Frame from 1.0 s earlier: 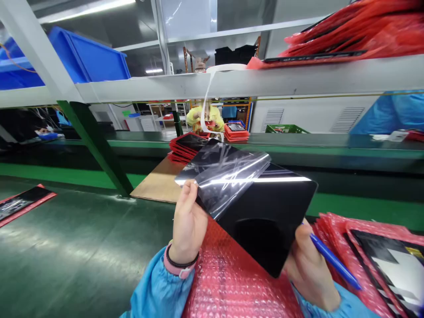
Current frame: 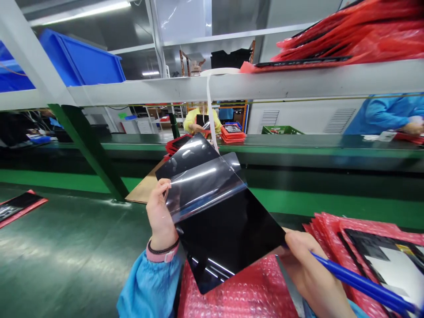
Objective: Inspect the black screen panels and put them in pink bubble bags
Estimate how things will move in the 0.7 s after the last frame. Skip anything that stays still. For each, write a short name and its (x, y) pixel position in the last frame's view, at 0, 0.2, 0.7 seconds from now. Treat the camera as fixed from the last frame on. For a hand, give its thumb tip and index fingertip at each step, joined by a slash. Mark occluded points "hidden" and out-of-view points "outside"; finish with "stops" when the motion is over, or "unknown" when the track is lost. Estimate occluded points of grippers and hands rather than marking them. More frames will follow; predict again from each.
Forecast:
black screen panel with clear film: (215, 210) (214, 214) (231, 238)
blue pen: (361, 284) (361, 280) (337, 278)
left hand: (165, 187)/(167, 189) (168, 186)/(170, 189) (175, 199)/(195, 200)
right hand: (283, 232)/(270, 242) (281, 236)/(268, 237) (269, 230)/(257, 220)

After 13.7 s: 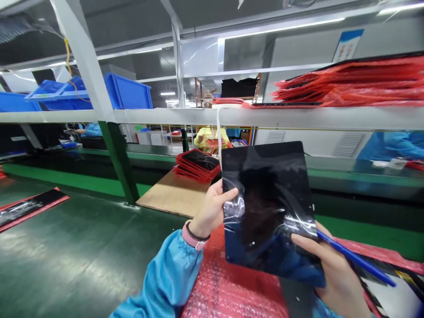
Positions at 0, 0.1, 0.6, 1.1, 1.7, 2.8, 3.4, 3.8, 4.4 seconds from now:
black screen panel with clear film: (268, 210) (262, 211) (232, 223) (232, 254) (231, 291) (148, 261) (151, 247) stops
blue pen: (354, 258) (345, 255) (337, 239) (294, 256) outside (278, 309) (282, 293) (294, 294) (300, 297)
pink bubble bag: (232, 284) (232, 284) (232, 284) (232, 284) (227, 299) (144, 276) (149, 259) stops
left hand: (242, 191)/(241, 182) (238, 190)/(237, 182) (215, 202)/(216, 198) unknown
right hand: (293, 230)/(291, 211) (286, 229)/(286, 209) (298, 211)/(292, 199) (274, 239)/(272, 238) (262, 275)/(259, 256) (242, 280)/(241, 285) (245, 280)/(264, 302) (250, 269)/(258, 288) (278, 258)/(267, 251)

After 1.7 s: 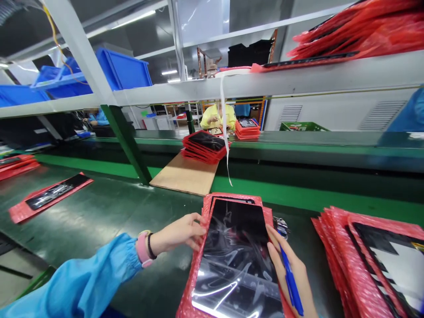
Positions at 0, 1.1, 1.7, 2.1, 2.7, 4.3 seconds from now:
black screen panel with clear film: (237, 254) (164, 230) (162, 217) stops
black screen panel with clear film: hidden (235, 245) (235, 245) (235, 245) (238, 241) (262, 192)
blue pen: (290, 278) (282, 270) (286, 258) (298, 260) (305, 262) hidden
pink bubble bag: (232, 261) (162, 241) (161, 227) stops
left hand: (211, 233)/(207, 228) (157, 217)/(161, 205) (193, 225)/(197, 215) (206, 232)/(207, 223) (228, 223)/(227, 220) (256, 234)/(279, 238)
right hand: (268, 244)/(266, 228) (249, 247)/(248, 251) (251, 247)/(269, 265) (257, 238)/(264, 254) (285, 229)/(274, 224) unknown

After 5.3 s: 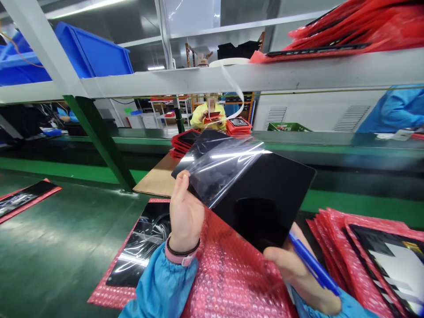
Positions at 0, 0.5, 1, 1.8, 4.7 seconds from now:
black screen panel with clear film: (244, 185) (234, 192) (221, 202) (230, 216) (271, 232)
blue pen: (313, 263) (331, 267) (352, 272) (359, 283) (341, 206)
left hand: (186, 175)/(187, 169) (177, 174)/(177, 171) (172, 173)/(172, 177) (180, 176)/(181, 183) (248, 237)/(220, 184)

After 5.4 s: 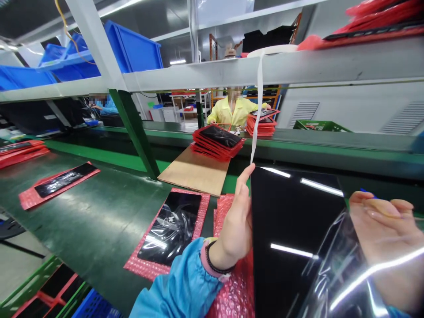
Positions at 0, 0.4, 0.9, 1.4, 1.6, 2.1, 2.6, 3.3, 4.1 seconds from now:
black screen panel with clear film: (301, 247) (302, 250) (310, 249) (260, 264) (254, 269) (254, 264) (254, 264) (250, 263) (164, 229)
blue pen: (366, 193) (379, 208) (398, 231) (344, 242) (333, 244) (334, 250) (314, 298) (317, 312) (331, 299)
pink bubble bag: (233, 265) (233, 265) (233, 265) (233, 265) (233, 265) (233, 265) (233, 265) (265, 303) (162, 238)
left hand: (242, 184)/(253, 164) (246, 181)/(253, 165) (258, 188)/(255, 166) (239, 203)/(233, 184) (236, 211)/(235, 199) (222, 219)/(216, 221) (228, 233)/(215, 234) (238, 234)/(238, 208) (159, 216)/(162, 201)

